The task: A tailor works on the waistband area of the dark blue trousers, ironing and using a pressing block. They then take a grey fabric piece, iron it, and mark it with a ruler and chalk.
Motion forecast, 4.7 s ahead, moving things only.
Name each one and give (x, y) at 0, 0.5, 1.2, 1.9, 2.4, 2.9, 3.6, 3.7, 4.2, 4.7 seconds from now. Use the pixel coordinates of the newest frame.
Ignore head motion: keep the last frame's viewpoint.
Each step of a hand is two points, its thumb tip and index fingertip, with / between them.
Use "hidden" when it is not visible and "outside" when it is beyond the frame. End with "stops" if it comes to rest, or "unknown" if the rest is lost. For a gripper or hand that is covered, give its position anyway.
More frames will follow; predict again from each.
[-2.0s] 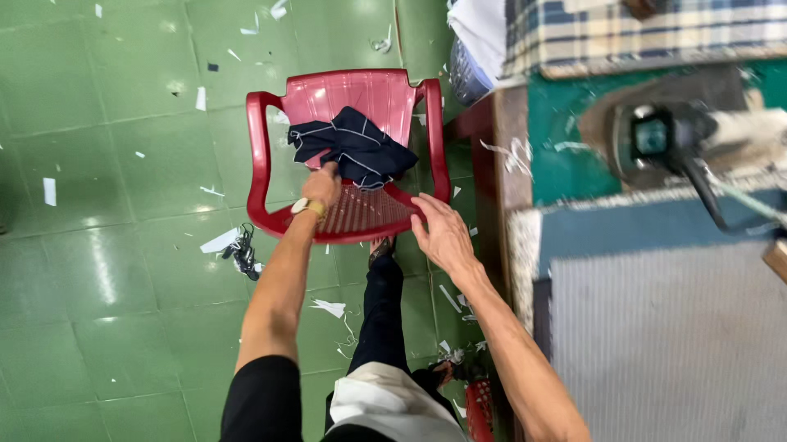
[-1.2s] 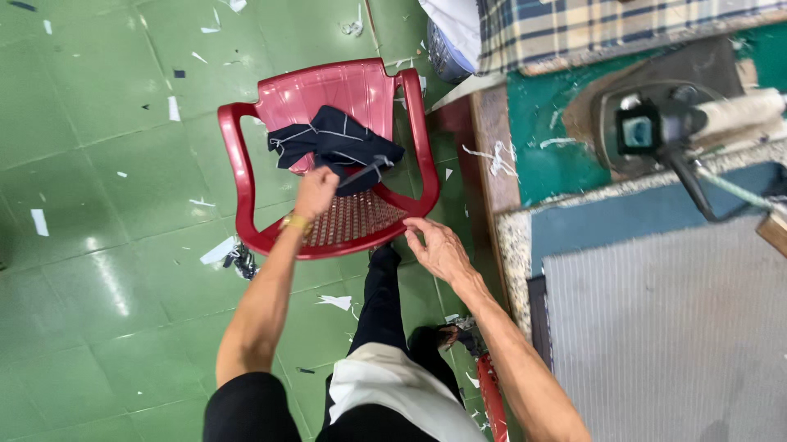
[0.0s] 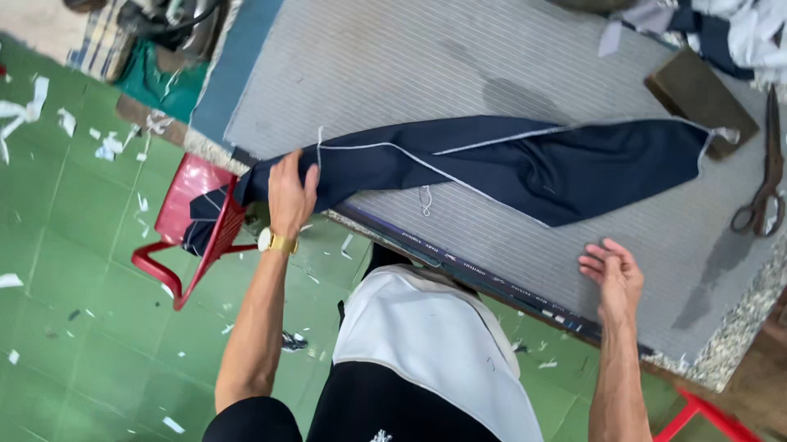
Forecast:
dark blue trouser panel: (473, 157) (457, 168) outside (138, 249) (317, 407) (323, 304) (481, 106) (507, 118) (474, 169) (445, 157)
left hand: (315, 168)/(302, 150) (313, 151)/(310, 146) unknown
right hand: (605, 252)/(605, 242) (552, 183)/(559, 169) (785, 139)/outside (299, 81)/(260, 80) (353, 323)/(341, 335) (500, 300)/(464, 283) outside (747, 262)/(740, 236) (629, 311)/(633, 291) (572, 237)/(618, 230)

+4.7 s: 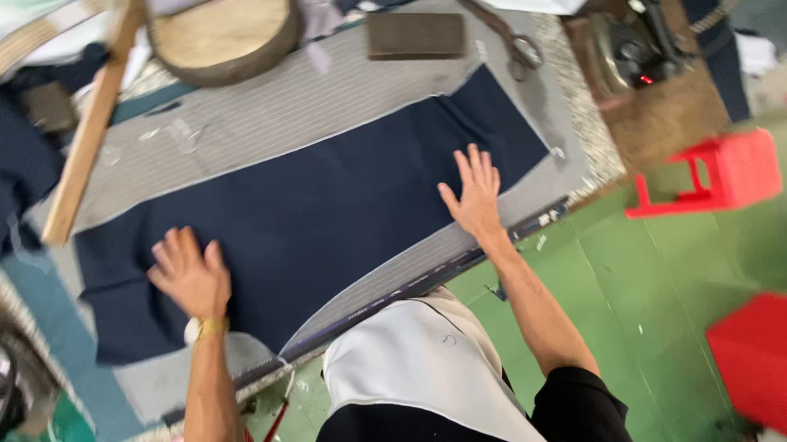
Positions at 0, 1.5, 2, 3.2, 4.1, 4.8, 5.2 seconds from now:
dark blue trouser panel: (314, 221) (297, 224) stops
steam iron with black handle: (633, 52) (633, 52) (625, 49) (393, 236) (576, 153) (352, 281) (488, 195)
left hand: (213, 243)/(186, 228) (337, 258)/(297, 251) (338, 256)/(301, 246) (265, 287)/(228, 282) (242, 305)/(211, 300) (234, 301)/(204, 293) (233, 303)/(202, 295)
right hand: (441, 186)/(458, 153) (502, 124)/(498, 89) (634, 44)/(661, 8) (365, 267)/(370, 243) (565, 112)/(586, 125) (314, 320)/(328, 292) (473, 178)/(494, 175)

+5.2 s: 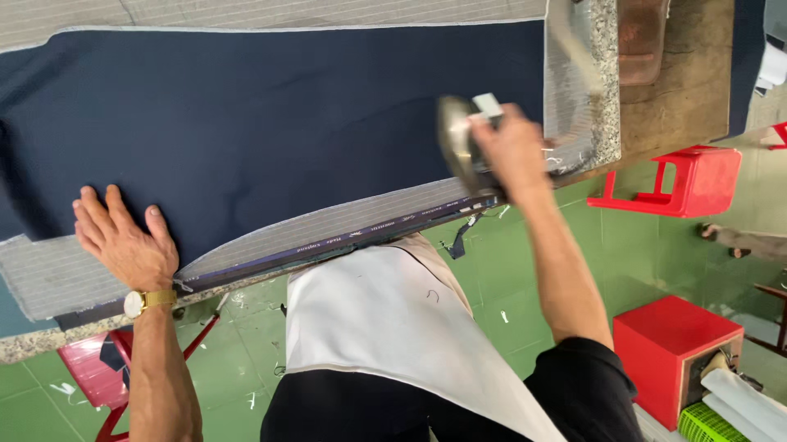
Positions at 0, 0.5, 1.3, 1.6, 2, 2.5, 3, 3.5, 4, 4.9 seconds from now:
steam iron with black handle: (477, 147) (448, 158) (231, 84) (508, 69) (461, 124) (190, 230) (434, 155) (632, 142) (686, 15) (688, 14)
left hand: (152, 207)/(111, 189) (144, 214)/(107, 200) (107, 276)/(82, 271) (110, 278)/(85, 274) (106, 278)/(83, 269) (70, 310)/(46, 302) (226, 209)/(217, 199) (283, 200)/(273, 190) stops
right hand: (469, 123)/(491, 125) (435, 132)/(462, 128) (187, 45)/(221, 36) (511, 2)/(538, 29) (453, 73)/(477, 80) (124, 291)/(152, 255) (382, 154)/(404, 145) (621, 102)/(630, 113) outside (575, 19)/outside

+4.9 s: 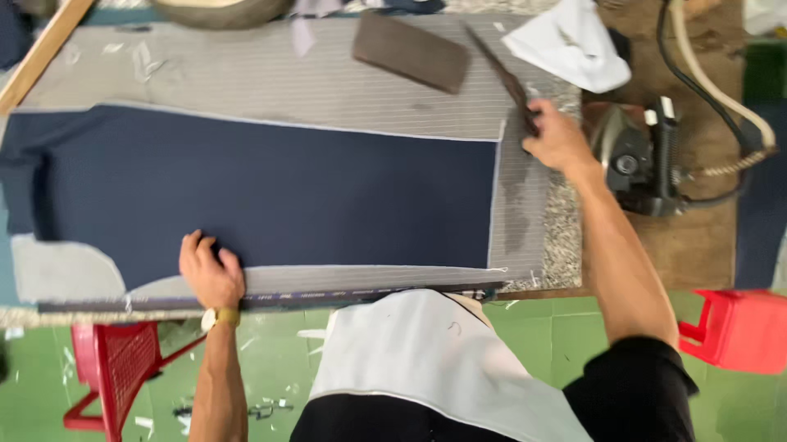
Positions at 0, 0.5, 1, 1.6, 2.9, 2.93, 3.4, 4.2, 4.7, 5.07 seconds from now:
large tailor's scissors: (514, 88) (545, 196) (539, 200) (538, 198) (475, 331) (473, 331) (474, 339) (330, 215) (200, 293) (200, 290)
left hand: (222, 248)/(213, 239) (220, 248)/(210, 239) (220, 250)/(211, 241) (220, 250)/(212, 242) (223, 248)/(216, 238) (223, 248)/(216, 237) (224, 241)/(217, 231) (197, 259)/(179, 242) (155, 302)/(135, 301) (151, 296)/(145, 297)
right hand: (527, 144)/(532, 107) (552, 230)/(549, 221) (549, 238)/(554, 218) (549, 232)/(553, 215) (460, 375)/(458, 352) (458, 373)/(457, 353) (452, 357)/(461, 348) (358, 255)/(357, 232) (250, 300)/(254, 278) (243, 295)/(252, 270)

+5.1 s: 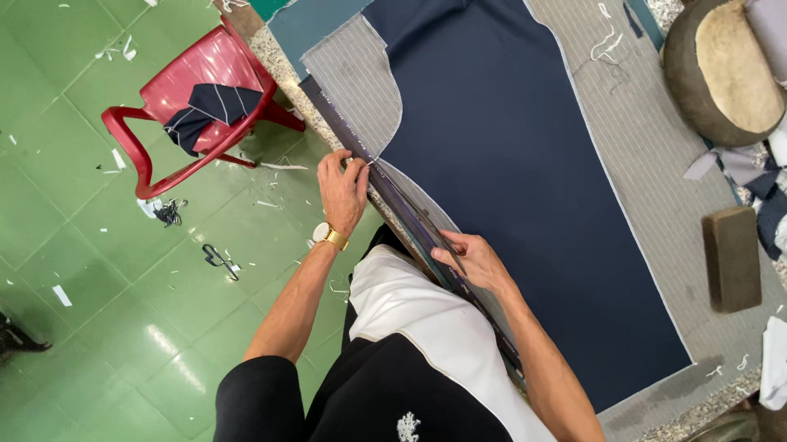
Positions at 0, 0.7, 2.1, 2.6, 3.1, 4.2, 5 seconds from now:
dark blue trouser panel: (523, 184) (523, 184) (545, 255) (545, 258) (629, 322) (689, 149) (507, 195)
large tailor's scissors: (425, 223) (500, 208) (632, 359) (730, 346) outside stops
left hand: (365, 168)/(362, 165) (336, 161)/(336, 166) (502, 272)/(529, 268) (496, 243)/(510, 242) (592, 286)/(614, 286) outside (384, 121)/(400, 108)
right hand: (433, 254)/(441, 235) (506, 252)/(512, 228) (597, 380)/(605, 369) (684, 360)/(709, 355) (591, 313)/(630, 270) outside (535, 349)/(542, 343)

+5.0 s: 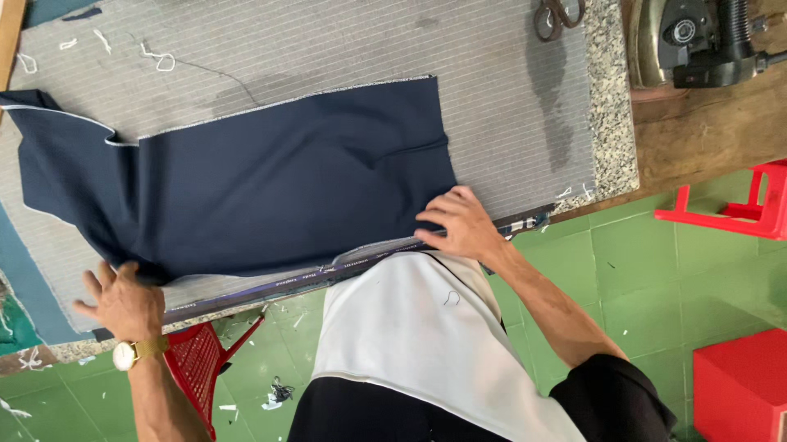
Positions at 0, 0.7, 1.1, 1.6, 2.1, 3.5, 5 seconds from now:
steam iron with black handle: (689, 34) (689, 34) (689, 34) (695, 25) (625, 125) (506, 121) (407, 165)
left hand: (139, 287)/(137, 263) (409, 189)/(385, 122) (385, 191)/(346, 158) (374, 204)/(335, 171) (432, 161)/(414, 116) (375, 188)/(337, 140) (390, 6)/outside
right hand: (417, 228)/(419, 214) (411, 188)/(413, 129) (680, 23)/outside outside (588, 109)/(604, 80) (444, 159)/(447, 143) (355, 205)/(363, 186)

